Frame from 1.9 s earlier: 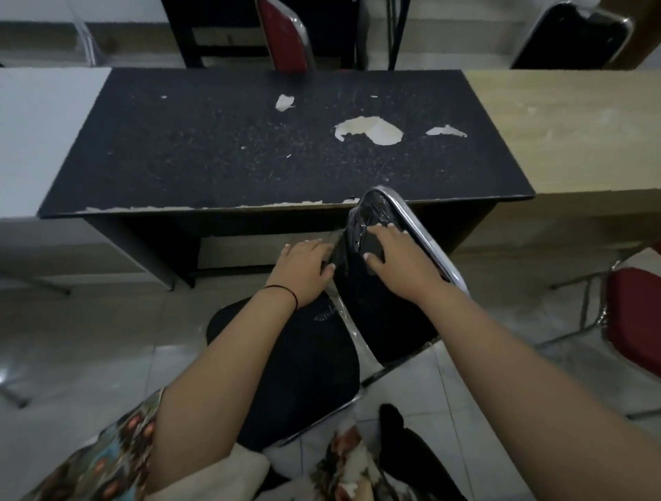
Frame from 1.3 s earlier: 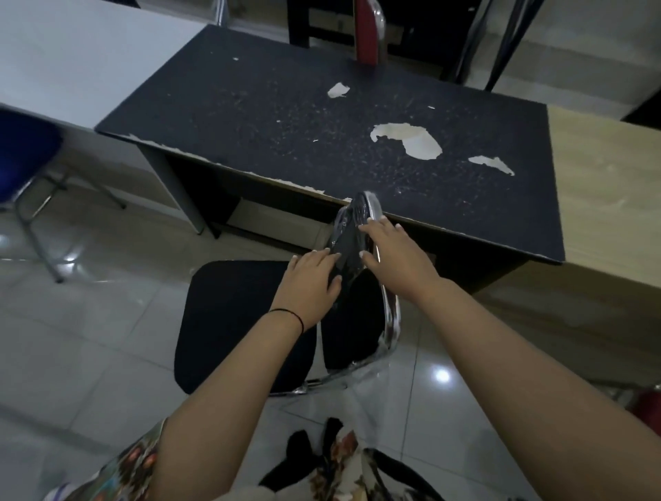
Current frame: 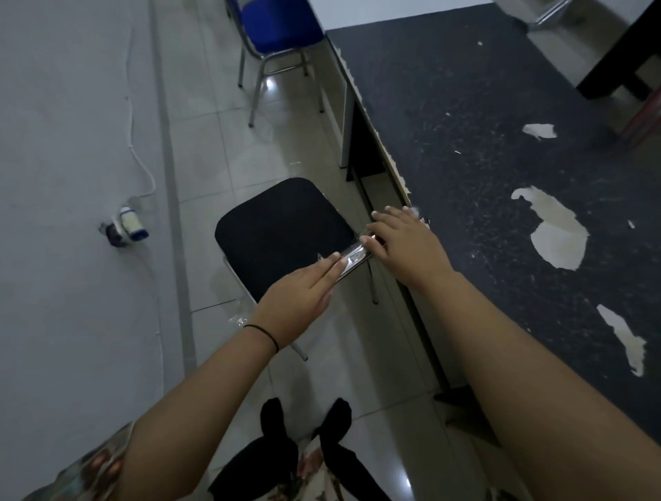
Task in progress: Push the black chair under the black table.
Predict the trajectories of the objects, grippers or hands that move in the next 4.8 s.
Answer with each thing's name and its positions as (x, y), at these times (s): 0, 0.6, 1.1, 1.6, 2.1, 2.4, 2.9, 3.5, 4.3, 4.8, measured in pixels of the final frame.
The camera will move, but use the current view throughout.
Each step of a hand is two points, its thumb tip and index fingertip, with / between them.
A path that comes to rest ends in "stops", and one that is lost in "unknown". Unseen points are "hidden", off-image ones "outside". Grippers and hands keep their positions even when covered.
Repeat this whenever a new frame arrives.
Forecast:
black padded chair with chrome frame: (305, 253) (281, 250) (267, 255) (270, 265) (309, 300) (311, 301) (307, 296) (316, 267) (298, 262) (311, 229)
left hand: (329, 290)/(339, 259) (245, 301)/(259, 272) (197, 305)/(196, 279) (200, 332)/(207, 309) (201, 368)/(221, 324) (204, 370)/(216, 317) (201, 341)/(215, 301) (222, 267)/(246, 240) (178, 234)/(205, 225) (204, 165)/(233, 168)
right hand: (363, 236)/(366, 228) (309, 269)/(317, 260) (271, 288)/(287, 271) (279, 318)/(296, 307) (282, 402)/(305, 385) (278, 388)/(300, 355) (274, 363)/(306, 337) (281, 298)/(308, 289) (219, 274)/(248, 273) (235, 203)/(266, 217)

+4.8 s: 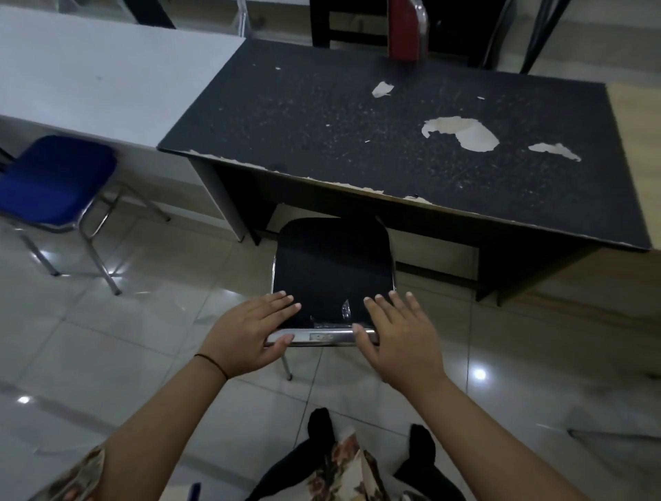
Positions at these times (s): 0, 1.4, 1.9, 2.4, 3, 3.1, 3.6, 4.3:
black padded chair with chrome frame: (334, 291) (308, 300) (312, 279) (322, 263) (331, 250) (334, 250) (338, 252) (362, 253)
left hand: (293, 327)/(295, 306) (273, 340)/(279, 311) (278, 304)/(281, 283) (288, 281)/(291, 263) (304, 265)/(305, 245) (308, 263)/(307, 243) (307, 262)/(307, 244) (354, 240)/(366, 221)
right hand: (360, 321)/(373, 304) (344, 356)/(355, 342) (346, 318)/(358, 306) (355, 296)/(368, 280) (376, 279)/(389, 262) (381, 275)/(394, 259) (380, 278)/(394, 262) (400, 259)/(410, 240)

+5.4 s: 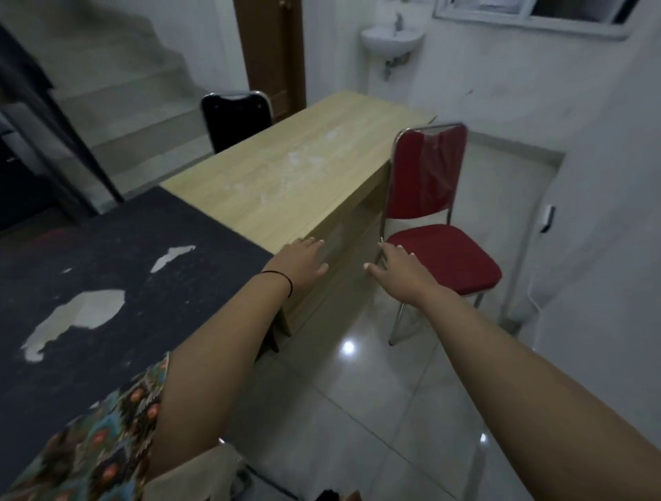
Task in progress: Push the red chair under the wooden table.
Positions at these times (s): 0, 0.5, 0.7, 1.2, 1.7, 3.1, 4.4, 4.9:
left hand: (329, 260)/(323, 234) (399, 208)/(396, 182) (424, 193)/(420, 168) (469, 181)/(461, 160) (462, 151)/(453, 138) (440, 134)/(429, 123) (423, 127)/(409, 125) (448, 124)/(437, 129)
right hand: (363, 263)/(378, 244) (429, 221)/(449, 204) (456, 207)/(474, 189) (502, 191)/(513, 174) (491, 154)/(497, 142) (464, 129)/(458, 116) (446, 129)/(428, 119) (440, 122)/(421, 123)

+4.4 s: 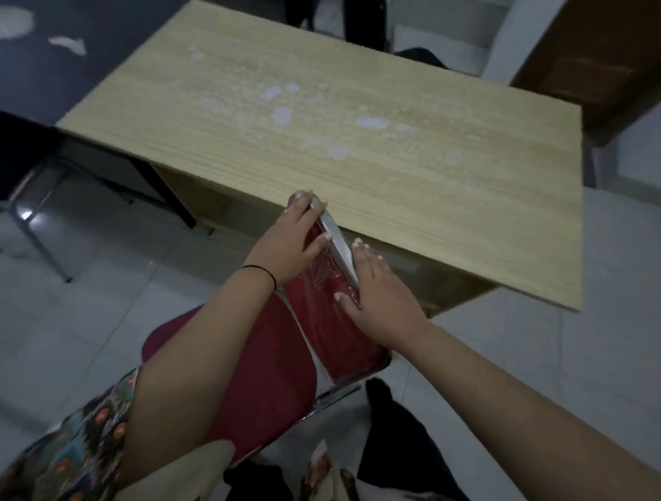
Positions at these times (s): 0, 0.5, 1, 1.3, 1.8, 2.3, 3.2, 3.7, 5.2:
red padded chair with chrome frame: (284, 351) (284, 351) (284, 351) (284, 351) (255, 354) (249, 362) (252, 376) (259, 376) (279, 340)
left hand: (328, 232)/(323, 200) (350, 287)/(331, 264) (376, 290)/(345, 274) (373, 288)/(344, 275) (370, 304)/(352, 281) (375, 407)/(349, 388) (398, 465)/(334, 474) (394, 488)/(351, 477) (319, 465)/(295, 437)
right hand: (336, 287)/(354, 235) (352, 267)/(337, 222) (348, 239)/(312, 217) (334, 237)/(294, 231) (327, 245)/(305, 241) (363, 312)/(330, 303) (381, 377)/(340, 355) (389, 379)/(371, 356) (371, 429)/(352, 376)

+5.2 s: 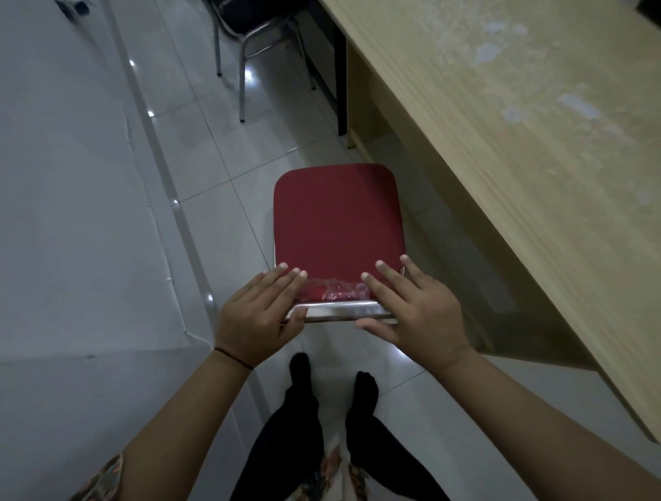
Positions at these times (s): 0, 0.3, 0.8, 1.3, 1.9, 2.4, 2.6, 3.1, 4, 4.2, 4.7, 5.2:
red padded chair with chrome frame: (339, 248) (332, 229) (316, 196) (314, 185) (308, 195) (318, 189) (318, 185) (321, 176) (342, 192) (351, 192) (357, 192) (374, 187)
left hand: (301, 294)/(300, 268) (293, 288)/(282, 250) (244, 227)/(245, 196) (227, 203)/(243, 174) (233, 190)/(252, 170) (230, 176)/(250, 156) (218, 154)/(244, 136) (214, 125)/(244, 121) (242, 137)/(273, 124) (256, 141)/(287, 125) (263, 126)/(292, 109) (261, 121)/(295, 110)
right hand: (353, 312)/(370, 271) (325, 294)/(349, 262) (271, 233)/(303, 217) (252, 212)/(290, 202) (256, 197)/(300, 199) (250, 182)/(295, 192) (233, 167)/(277, 180) (231, 148)/(276, 163) (253, 159)/(298, 170) (270, 165)/(314, 171) (277, 155)/(319, 168) (273, 150)/(318, 158)

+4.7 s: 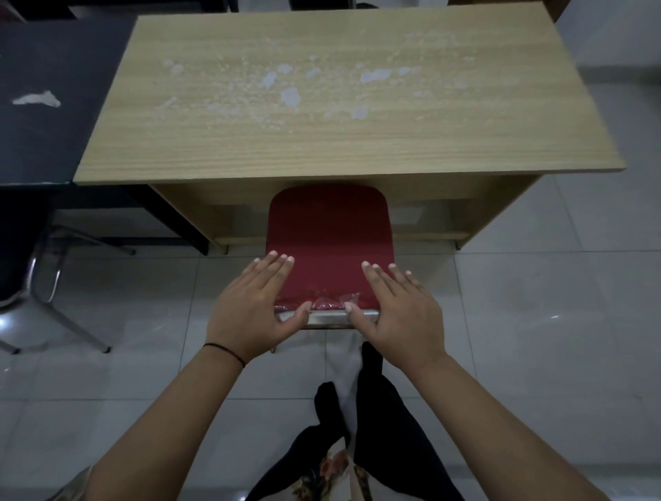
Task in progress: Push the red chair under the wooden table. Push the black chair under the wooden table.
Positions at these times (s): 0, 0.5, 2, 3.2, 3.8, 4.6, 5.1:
red padded chair with chrome frame: (330, 260) (332, 244) (332, 244) hidden hidden hidden hidden
left hand: (308, 301)/(288, 265) (305, 299)/(297, 260) (648, 100)/(638, 70) outside outside outside outside
right hand: (351, 301)/(370, 270) (348, 302)/(364, 264) outside outside outside outside outside

